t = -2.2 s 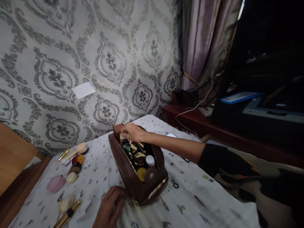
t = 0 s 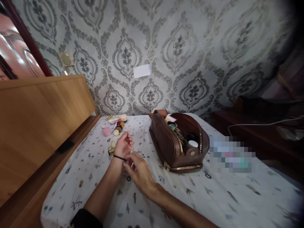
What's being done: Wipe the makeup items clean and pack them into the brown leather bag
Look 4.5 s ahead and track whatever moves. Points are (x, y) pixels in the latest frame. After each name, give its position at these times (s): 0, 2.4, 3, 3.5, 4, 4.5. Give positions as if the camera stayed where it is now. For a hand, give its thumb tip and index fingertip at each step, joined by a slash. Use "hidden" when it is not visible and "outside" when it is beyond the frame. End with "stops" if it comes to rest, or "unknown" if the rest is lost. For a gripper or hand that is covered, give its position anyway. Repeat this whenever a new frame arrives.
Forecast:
cream tube with white cap: (114, 120) (112, 117) (135, 157) (141, 151) (139, 156) (141, 162)
white wipe: (131, 153) (131, 153) (131, 153) (131, 160) (134, 156) (133, 142)
left hand: (128, 132)/(128, 132) (113, 120)/(112, 118) (127, 147)/(130, 141) (133, 160)/(133, 152) (134, 156)/(138, 149) (137, 143)/(140, 143)

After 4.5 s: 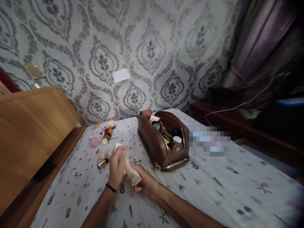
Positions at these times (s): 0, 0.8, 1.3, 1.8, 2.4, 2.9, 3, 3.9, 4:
cream tube with white cap: (130, 170) (122, 165) (123, 159) (130, 160) (129, 161) (132, 151) (129, 152) (127, 170) (130, 169)
white wipe: (119, 150) (114, 161) (122, 171) (125, 171) (118, 154) (139, 165) (137, 165) (118, 163) (120, 165)
left hand: (123, 151)/(128, 149) (109, 151)/(117, 148) (124, 156)/(125, 155) (129, 157)/(129, 167) (129, 159)/(121, 144) (138, 171)/(142, 157) (136, 168)/(139, 154) (125, 156)/(122, 148) (127, 157)/(123, 149)
right hand: (129, 161)/(127, 171) (127, 166)/(123, 169) (129, 163)/(127, 166) (135, 159)/(127, 156) (132, 161)/(126, 156) (143, 150)/(129, 155) (139, 152)/(127, 156) (124, 177)/(125, 165) (124, 181)/(127, 161)

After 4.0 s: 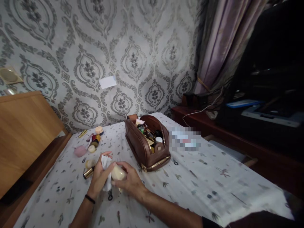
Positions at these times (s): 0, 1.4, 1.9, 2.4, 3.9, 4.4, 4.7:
cream tube with white cap: (117, 172) (106, 166) (112, 166) (105, 171) (160, 166) (153, 136) (150, 123)
white wipe: (106, 170) hidden (106, 178) (102, 181) (129, 176) hidden hidden
right hand: (110, 185)/(114, 165) (110, 177)/(113, 170) (115, 177)/(118, 173) (108, 186)/(108, 179) (179, 163)/(176, 182) unknown

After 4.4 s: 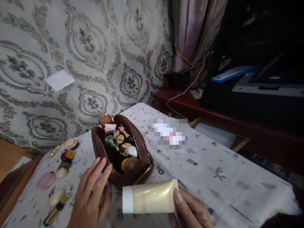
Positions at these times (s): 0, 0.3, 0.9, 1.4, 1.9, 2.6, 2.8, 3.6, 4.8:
cream tube with white cap: (110, 160) (107, 135) (104, 107) (100, 123) (99, 126) (101, 129) (100, 130) hidden (102, 130)
left hand: (107, 183)/(113, 165) (102, 175)/(109, 158) (95, 152)/(101, 145) (95, 155)/(101, 145) (96, 155)/(101, 145) (95, 156)/(101, 145) (96, 155)/(102, 145) (86, 167)/(92, 152) (53, 155)/(52, 158)

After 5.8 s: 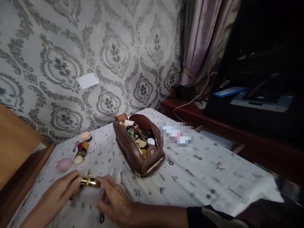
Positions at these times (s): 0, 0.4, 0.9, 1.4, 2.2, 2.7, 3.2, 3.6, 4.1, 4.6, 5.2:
shiny gold cosmetic bottle: (89, 182) (109, 176) (113, 169) (111, 194) (106, 182) (103, 189) (110, 173) (108, 182) (105, 180) (106, 184) (108, 180)
white wipe: (116, 177) (116, 177) (110, 190) (106, 191) (103, 180) (102, 199) (107, 192) (104, 203) (106, 203) (105, 203) (111, 198)
left hand: (84, 181)/(83, 183) (100, 177)/(105, 176) (104, 181)/(104, 186) (95, 181)/(98, 182) (104, 182)/(102, 172) (95, 179)/(99, 189) (106, 184)/(110, 178) (100, 182)/(105, 192) (97, 182)/(101, 179) (95, 179)/(100, 194) (101, 183)/(109, 184)
right hand: (97, 206)/(94, 181) (106, 190)/(109, 184) (108, 178)/(115, 175) (107, 203)/(108, 202) (103, 199)/(103, 184) (99, 211)/(103, 192) (106, 183)/(106, 176) (105, 184)/(107, 174) (107, 180)/(109, 177) (103, 190)/(104, 179) (104, 187)/(104, 180)

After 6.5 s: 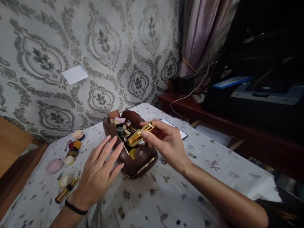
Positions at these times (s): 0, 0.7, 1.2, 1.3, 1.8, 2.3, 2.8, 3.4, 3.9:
shiny gold cosmetic bottle: (141, 134) (144, 129) (129, 135) (130, 137) (128, 149) (126, 151) hidden hidden hidden
left hand: (120, 162)/(124, 144) (117, 159)/(125, 144) (118, 160)/(123, 146) (118, 160)/(122, 146) (119, 161)/(122, 146) (119, 161)/(122, 146) (119, 161)/(122, 146) (103, 175)/(106, 159) (84, 205)/(88, 191)
right hand: (140, 132)/(139, 128) (143, 129)/(140, 124) (131, 138)/(127, 138) (132, 140)/(128, 140) (132, 153)/(130, 155) (133, 153)/(128, 154) (132, 154)/(130, 155) (141, 164)/(137, 169) (144, 171)/(138, 172)

